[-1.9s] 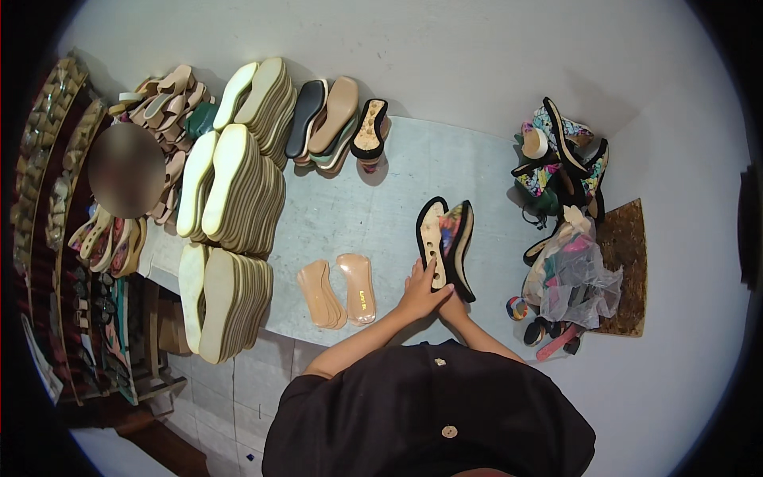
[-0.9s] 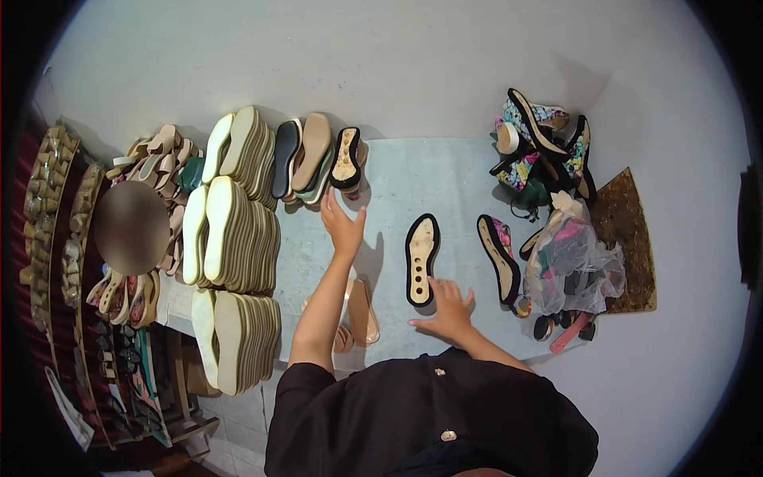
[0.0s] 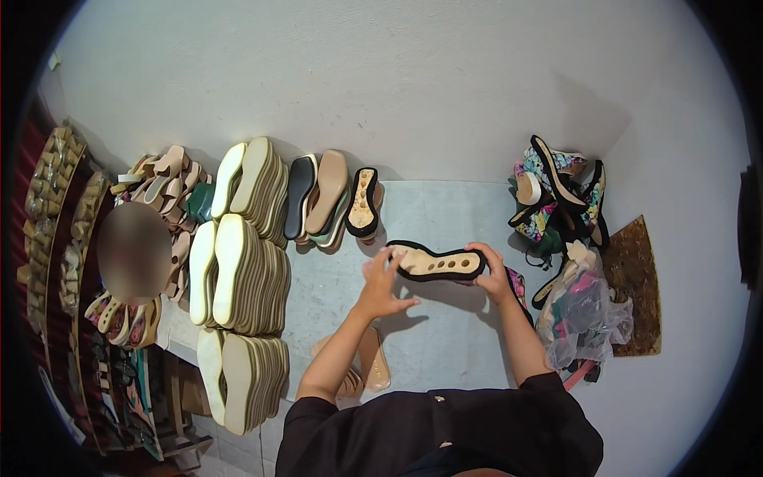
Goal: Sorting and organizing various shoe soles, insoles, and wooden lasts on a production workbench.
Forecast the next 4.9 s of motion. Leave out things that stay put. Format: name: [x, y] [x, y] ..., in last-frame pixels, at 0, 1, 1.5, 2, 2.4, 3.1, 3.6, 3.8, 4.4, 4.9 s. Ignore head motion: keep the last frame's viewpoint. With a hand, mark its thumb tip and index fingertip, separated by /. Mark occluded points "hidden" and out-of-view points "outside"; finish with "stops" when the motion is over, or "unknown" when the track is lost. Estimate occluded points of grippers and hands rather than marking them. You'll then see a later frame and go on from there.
black-edged wooden wedge sole: [438, 262] [423, 259] [406, 239] [397, 219] [397, 223] [397, 219] [394, 214] [382, 212] [367, 212] [367, 212]
black-edged pink floral wedge sole: [516, 287] [516, 287] [516, 287] [516, 287] [516, 287] [516, 287] [516, 287] [516, 287] [516, 287] [503, 304]
black-edged wooden wedge sole: [362, 202] [331, 218] [362, 209] [367, 201] [364, 207] [437, 212] [423, 211] [410, 208] [396, 204] [394, 208]
plain-edged wooden wedge sole: [370, 231] [370, 231] [370, 231] [370, 231] [370, 231] [367, 210] [359, 256] [348, 281] [344, 292] [412, 306]
left hand: [413, 299]/[399, 254] [345, 254]/[314, 241] [375, 238]/[347, 223] [379, 232]/[347, 213] [361, 231]/[330, 216] [379, 235]/[351, 217] [369, 292]/[341, 276] [364, 318]/[334, 303] [360, 329]/[330, 315] [415, 346]/[390, 324]
right hand: [473, 285]/[468, 255] [430, 304]/[441, 285] [412, 281]/[421, 260] [397, 260]/[407, 240] [397, 261]/[410, 240] [436, 243]/[463, 225] [396, 258]/[416, 235] [389, 255]/[406, 234] [386, 258]/[405, 224] [507, 317]/[514, 291]

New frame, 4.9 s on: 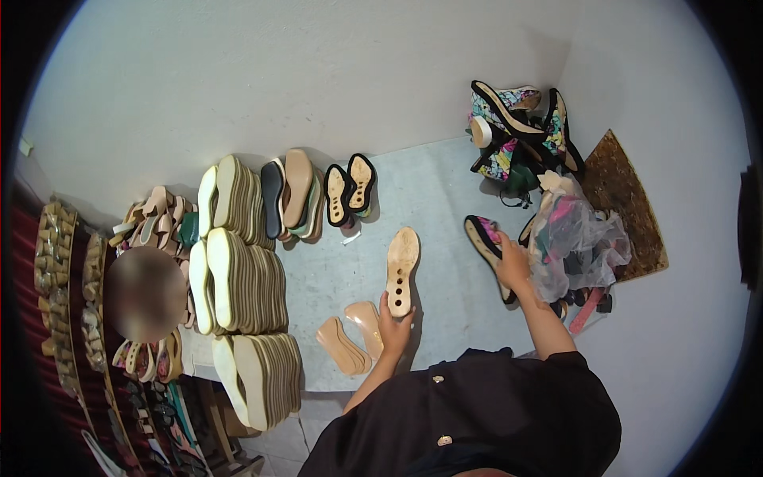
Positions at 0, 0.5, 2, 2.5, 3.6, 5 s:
black-edged pink floral wedge sole: [489, 248] [449, 261] [434, 285] [437, 315] [436, 325] [350, 239]
plain-edged wooden wedge sole: [401, 271] [396, 290] [398, 298] [417, 299] [438, 293] [382, 223]
left hand: [413, 309]/[385, 293] [409, 321]/[377, 302] [410, 318]/[381, 305] [383, 298]/[383, 285] [418, 317]/[413, 328] [347, 250]/[342, 245]
right hand: [499, 263]/[500, 235] [456, 268]/[455, 240] [439, 298]/[399, 286] [421, 332]/[408, 294] [463, 304]/[473, 289] [399, 267]/[421, 233]

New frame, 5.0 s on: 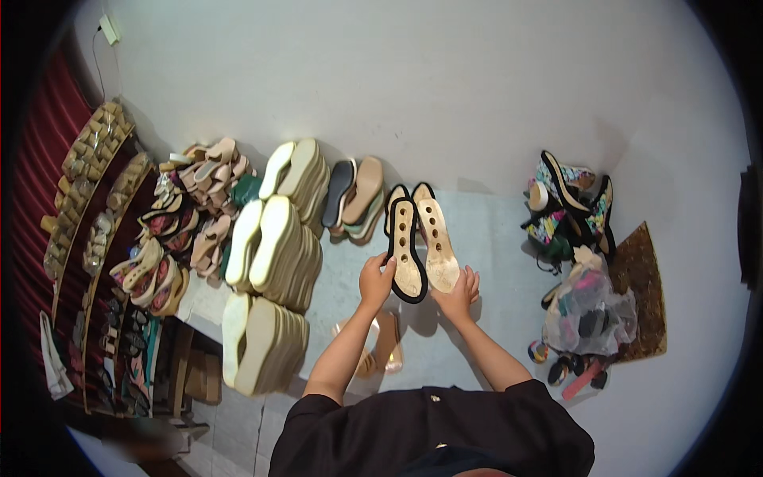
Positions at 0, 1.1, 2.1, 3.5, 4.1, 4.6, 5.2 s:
black-edged pink floral wedge sole: [405, 249] [392, 198] [388, 196] [397, 197] stops
plain-edged wooden wedge sole: [438, 244] [424, 202] stops
black-edged blue floral wedge sole: [560, 182] [560, 182] [560, 182] [560, 182] [560, 182] [561, 182] [553, 210]
white-edged wooden wedge sole: [536, 196] [536, 196] [536, 196] [536, 196] [536, 196] [540, 195] [534, 226]
left hand: [394, 260]/[389, 255] [407, 233]/[392, 216] [397, 239]/[386, 223] [444, 329]/[442, 307] [435, 309]/[434, 313] [445, 317]/[447, 318] [471, 301]/[473, 306]
right hand: [431, 292]/[461, 269] [432, 221]/[443, 218] [426, 225]/[433, 221] [475, 281]/[485, 257] [589, 240]/[593, 213] [536, 207]/[554, 182] [535, 244]/[536, 226]

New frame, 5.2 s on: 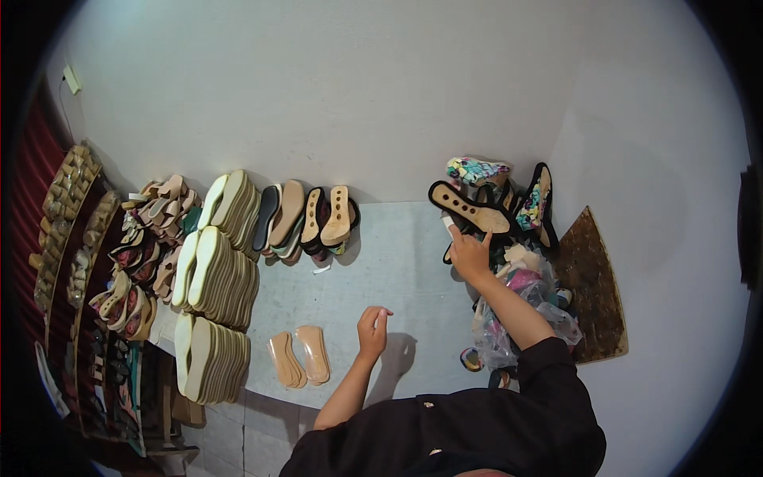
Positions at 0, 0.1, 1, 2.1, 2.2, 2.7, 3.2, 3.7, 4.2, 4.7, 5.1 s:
black-edged blue floral wedge sole: [470, 209] [465, 217] [451, 260] [451, 260] [451, 260] [410, 266] [380, 328] [373, 330] [384, 321] stops
white-edged wooden wedge sole: [451, 228] [447, 240] [422, 300] [420, 316] [419, 319] [418, 320] [417, 313] [417, 313] [417, 319] [415, 316] [410, 323]
left hand: [382, 311]/[388, 315] [391, 301]/[395, 305] [387, 318]/[394, 322] [417, 289]/[405, 261] [426, 276]/[412, 243] [382, 263]/[370, 238] [348, 315]/[352, 296] [371, 309]/[356, 287] [371, 308]/[355, 291] [377, 342]/[363, 326] [379, 349]/[364, 332]
right hand: [456, 247]/[453, 228] [455, 257]/[451, 239] [415, 337]/[406, 324] [424, 367]/[417, 351] [424, 368]/[416, 351] [423, 365]/[422, 344] [399, 367]/[413, 329] [380, 377]/[388, 347] [421, 351]/[436, 330] [420, 341]/[431, 319] [421, 346]/[428, 321]

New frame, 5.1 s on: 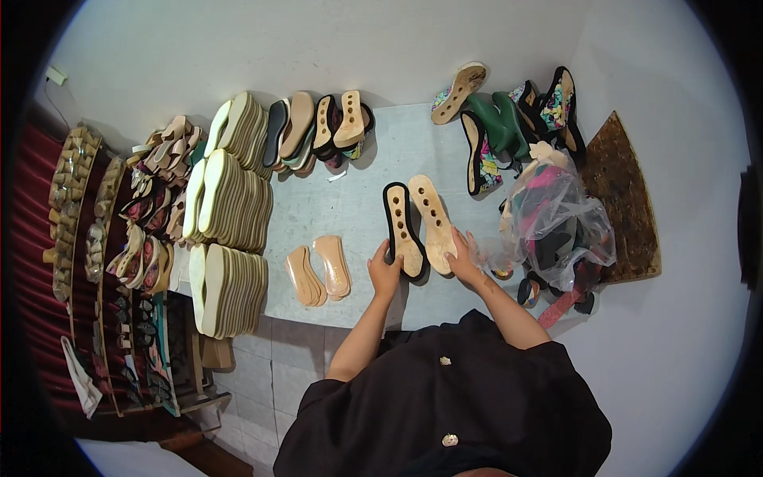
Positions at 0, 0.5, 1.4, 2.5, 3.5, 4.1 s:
black-edged blue floral wedge sole: [403, 230] [396, 243] [407, 246] [417, 248] [342, 114] [346, 105]
white-edged wooden wedge sole: [435, 224] [414, 222] [420, 216] [390, 228] [313, 121] [319, 114]
left hand: [402, 258]/[386, 240] [403, 275]/[383, 263] [403, 221]/[396, 196] [392, 256]/[383, 246] [325, 149]/[319, 136] [319, 126]/[324, 125]
right hand: [446, 255]/[452, 228] [451, 241]/[435, 216] [436, 273]/[424, 262] [403, 302]/[422, 264] [348, 164]/[353, 135] [353, 132]/[357, 114]

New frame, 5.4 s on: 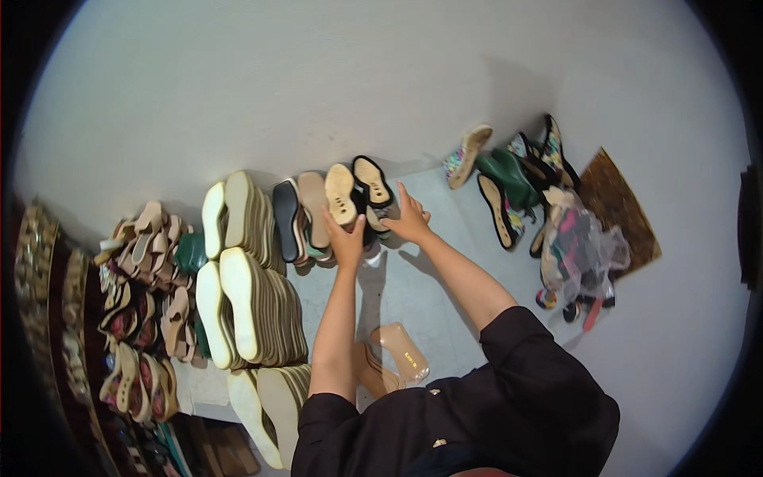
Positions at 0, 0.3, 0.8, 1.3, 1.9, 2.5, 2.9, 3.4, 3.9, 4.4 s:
black-edged multicolor floral wedge sole: [500, 212] [500, 212] [500, 212] [500, 212] [497, 212] [451, 294] [445, 300] stops
left hand: [363, 218]/[324, 206] [374, 230]/[339, 218] [426, 304]/[411, 288] [438, 303]/[431, 303] [425, 308]/[414, 302] [459, 313]/[447, 296] unknown
right hand: [385, 226]/[401, 184] [415, 253]/[426, 223] [467, 308]/[469, 293] [491, 268]/[495, 244] [497, 242]/[509, 222] [467, 315]/[463, 311] [462, 328]/[466, 312] [464, 327]/[468, 309] [523, 251]/[523, 238] [530, 249]/[533, 244]

